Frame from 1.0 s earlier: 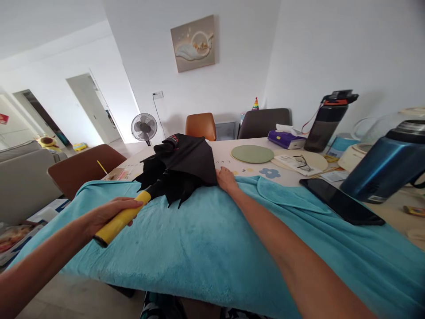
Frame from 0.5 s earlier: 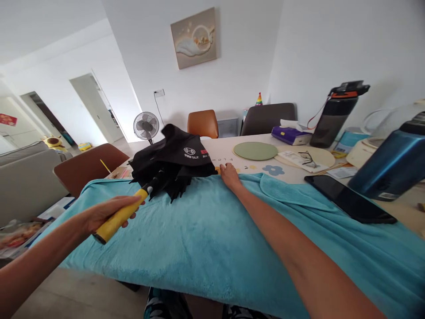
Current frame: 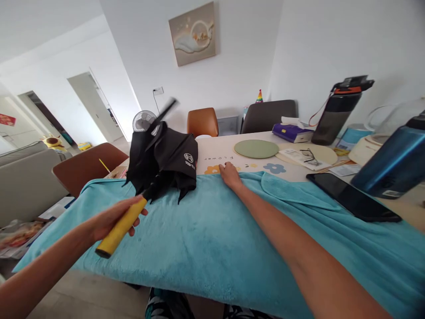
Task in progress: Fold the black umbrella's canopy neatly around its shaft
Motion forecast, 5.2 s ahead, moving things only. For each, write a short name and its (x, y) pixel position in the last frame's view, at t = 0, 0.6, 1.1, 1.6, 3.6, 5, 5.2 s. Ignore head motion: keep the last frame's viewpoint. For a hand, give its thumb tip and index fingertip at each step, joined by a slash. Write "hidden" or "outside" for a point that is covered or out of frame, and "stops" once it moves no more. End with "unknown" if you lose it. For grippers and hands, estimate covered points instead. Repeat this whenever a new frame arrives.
black umbrella with yellow handle: (156, 175) (152, 183) (158, 186) (169, 189) (186, 195) (172, 188) (173, 187)
left hand: (143, 198)/(145, 204) (146, 208)/(141, 213) (149, 212)/(150, 216) (150, 210)/(160, 212) (180, 198)/(191, 208) (179, 193)/(188, 199) (179, 194)/(186, 199)
right hand: (221, 165)/(223, 165) (220, 166)/(222, 167) (220, 167)/(223, 167) (220, 168)/(222, 168) (231, 160)/(228, 160) (170, 180)/(172, 175) (182, 177)/(182, 161)

